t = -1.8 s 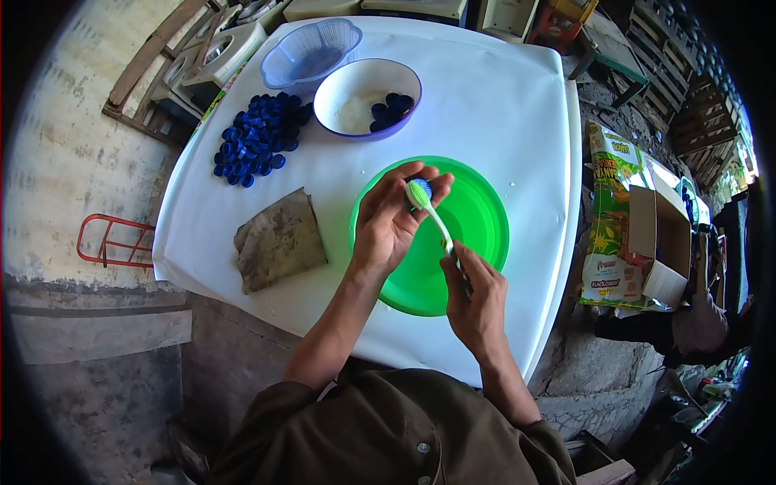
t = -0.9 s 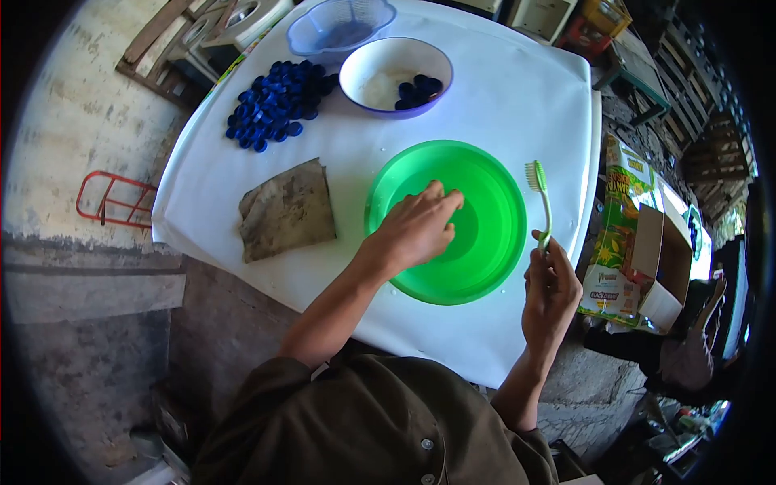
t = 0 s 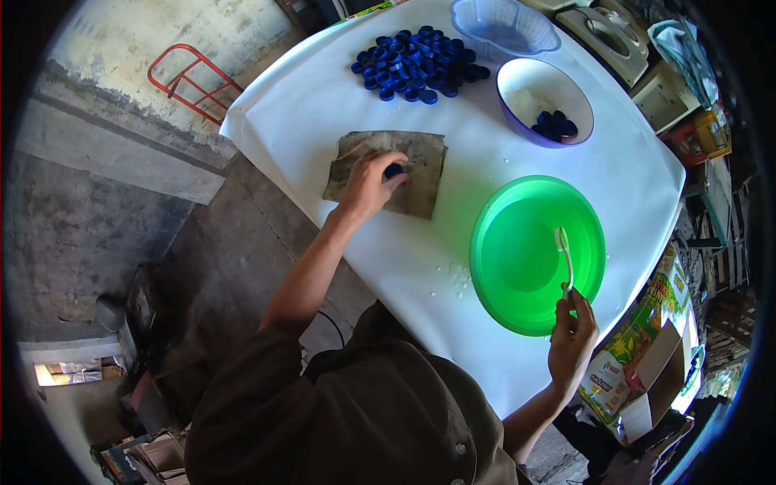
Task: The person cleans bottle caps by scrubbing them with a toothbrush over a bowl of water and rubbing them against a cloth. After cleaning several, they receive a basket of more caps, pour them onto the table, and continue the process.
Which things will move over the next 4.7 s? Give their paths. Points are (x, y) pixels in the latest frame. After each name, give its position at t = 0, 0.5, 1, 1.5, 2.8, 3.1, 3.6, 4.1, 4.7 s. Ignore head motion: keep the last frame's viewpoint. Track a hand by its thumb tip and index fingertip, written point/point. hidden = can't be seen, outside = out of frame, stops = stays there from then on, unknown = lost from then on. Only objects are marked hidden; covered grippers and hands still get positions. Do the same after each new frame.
blue bottle cap: (393, 171) (396, 175) (394, 169) (389, 162) hidden (385, 158) (389, 152) (400, 171) (419, 176)
left hand: (404, 177)/(403, 159) (405, 177)/(404, 165) (400, 169)/(397, 160) (391, 153)/(391, 146) (397, 168)/(396, 155) (380, 160)/(382, 151) (392, 168)/(395, 149) (398, 180)/(400, 163) (414, 185)/(419, 170)

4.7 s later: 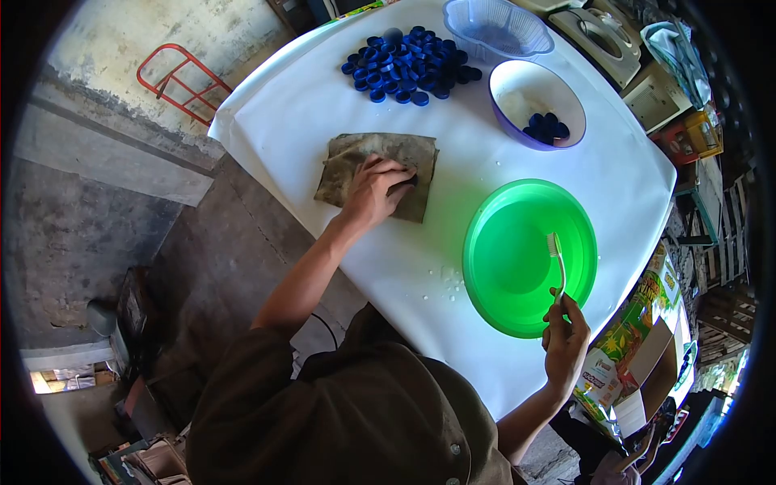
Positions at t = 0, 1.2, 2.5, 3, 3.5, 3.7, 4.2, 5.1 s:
blue bottle cap: (410, 179) (393, 178) hidden hidden hidden hidden hidden hidden
blue bottle cap: (420, 98) (420, 98) (420, 98) (420, 98) (428, 105) (434, 119) (436, 125) (518, 260)
left hand: (405, 188)/(410, 173) (390, 188)/(390, 161) (562, 115)/(558, 100) (427, 101)/(416, 89) (420, 115)/(426, 98) (427, 130)/(437, 108) (445, 128)/(443, 117) (509, 261)/(523, 252)
right hand: (553, 307)/(555, 297) (554, 306)/(553, 293) (555, 308)/(551, 296) (555, 310)/(551, 297) (553, 312)/(551, 298) (552, 313)/(551, 299) (554, 314)/(557, 305) (566, 314)/(573, 300)

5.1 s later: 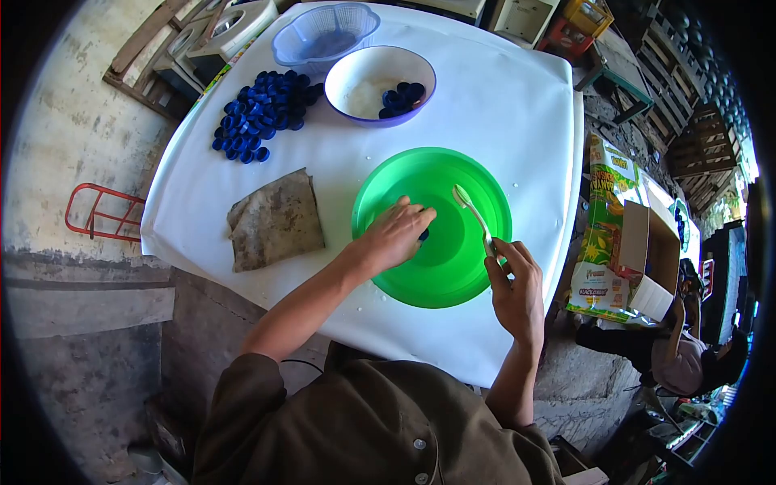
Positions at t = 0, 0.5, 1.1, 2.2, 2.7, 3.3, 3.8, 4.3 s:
green and white toothbrush: (484, 229) (456, 223) (469, 223) (464, 228) (458, 235) (454, 238) (464, 236) (462, 239)
blue bottle cap: (423, 234) (421, 204) (422, 212) (430, 202) (423, 203) (423, 196) (420, 204) (422, 206)
left hand: (418, 239)/(426, 224) (422, 214)/(423, 191) (424, 223)/(425, 202) (419, 179)/(438, 202) (411, 182)/(431, 200) (414, 206)/(421, 183) (408, 216)/(409, 187) (413, 215)/(417, 191)
right hand: (490, 261)/(492, 244) (473, 242)/(466, 228) (478, 245)/(479, 232) (477, 265)/(472, 227) (469, 268)/(464, 231) stops

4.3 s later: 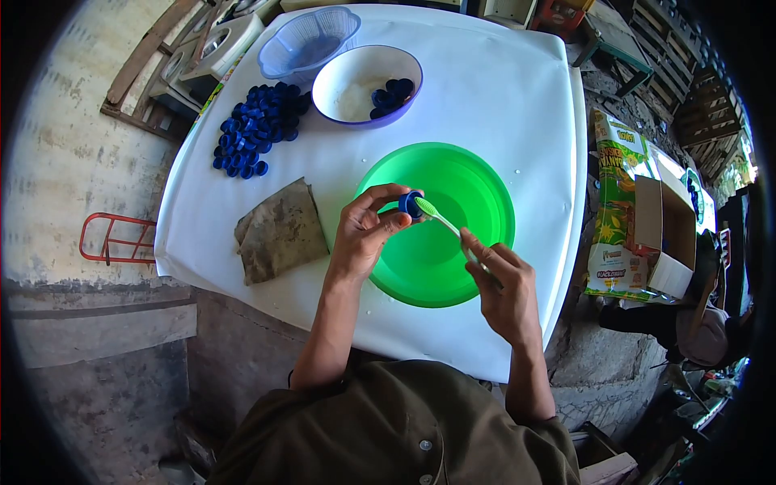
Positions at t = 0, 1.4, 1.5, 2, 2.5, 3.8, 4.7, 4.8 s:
green and white toothbrush: (460, 234) (454, 236) (446, 243) (447, 243) (454, 241) (469, 233) (468, 226) (460, 228)
right hand: (470, 269)/(464, 230) (467, 269)/(459, 231) (462, 275)/(454, 235) (460, 277)/(452, 238) (464, 274)/(459, 235) (486, 262)/(478, 231) (473, 264)/(475, 240) (465, 262)/(467, 234)

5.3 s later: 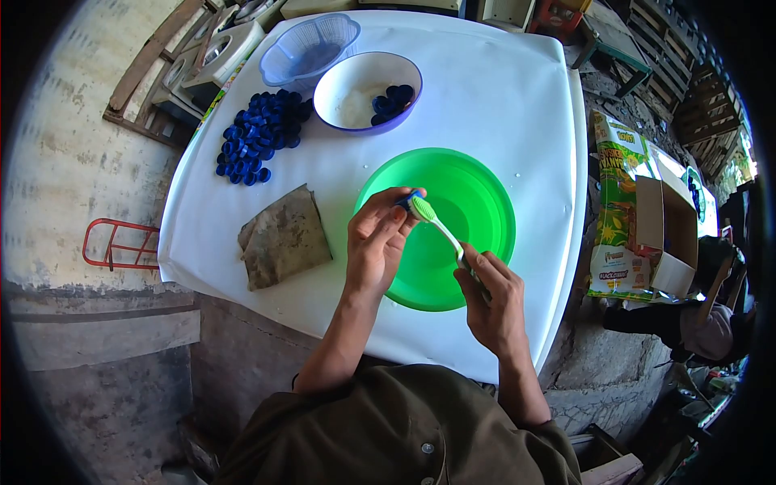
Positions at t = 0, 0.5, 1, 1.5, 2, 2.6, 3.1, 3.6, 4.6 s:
green and white toothbrush: (453, 242) (449, 241) (459, 234) (461, 215) (454, 224) (445, 228) (447, 234) (454, 233) (448, 221)
blue bottle cap: (411, 201) (410, 205) (423, 195) (432, 180) (424, 189) (415, 188) (416, 185) (420, 186) (413, 184)
left hand: (395, 212)/(407, 187) (393, 215)/(410, 188) (406, 200)/(423, 182) (419, 182)/(438, 164) (420, 188)/(434, 166) (394, 180)/(420, 173) (388, 181)/(410, 170) (398, 180)/(418, 168) (391, 176)/(419, 160)
right hand: (461, 272)/(459, 241) (454, 268)/(453, 238) (459, 261)/(461, 230) (460, 243)/(464, 215) (456, 250)/(460, 222) (447, 254)/(450, 223) (447, 263)/(450, 234) (453, 261)/(458, 233) (446, 250)/(450, 222)

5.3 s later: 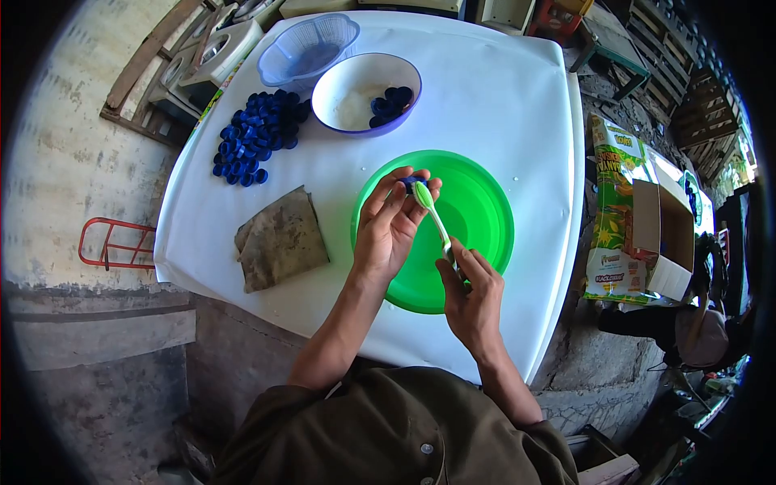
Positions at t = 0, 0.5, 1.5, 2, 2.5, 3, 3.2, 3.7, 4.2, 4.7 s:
green and white toothbrush: (443, 234) (441, 236) (439, 224) (435, 232) (439, 228) (441, 222) (442, 230) (455, 225) (490, 235) (471, 223)
blue bottle cap: (412, 186) (412, 184) (407, 183) (400, 187) (401, 186) (414, 191) (404, 183) (413, 189) (431, 224) hidden
left hand: (394, 185)/(408, 166) (389, 182)/(405, 173) (392, 183)/(417, 170) (382, 180)/(416, 164) (380, 181)/(417, 170) (401, 185)/(420, 162) (388, 182)/(408, 161) (386, 185)/(426, 176) (440, 231)/(430, 217) (424, 248)/(433, 233)
right hand: (442, 264)/(445, 235) (440, 262)/(444, 233) (437, 255)/(443, 227) (433, 263)/(438, 240) (431, 261)/(438, 239) (436, 252)/(444, 230) (439, 259)/(446, 236) (448, 257)/(455, 236) (498, 262)/(501, 248) (481, 243)/(482, 240)

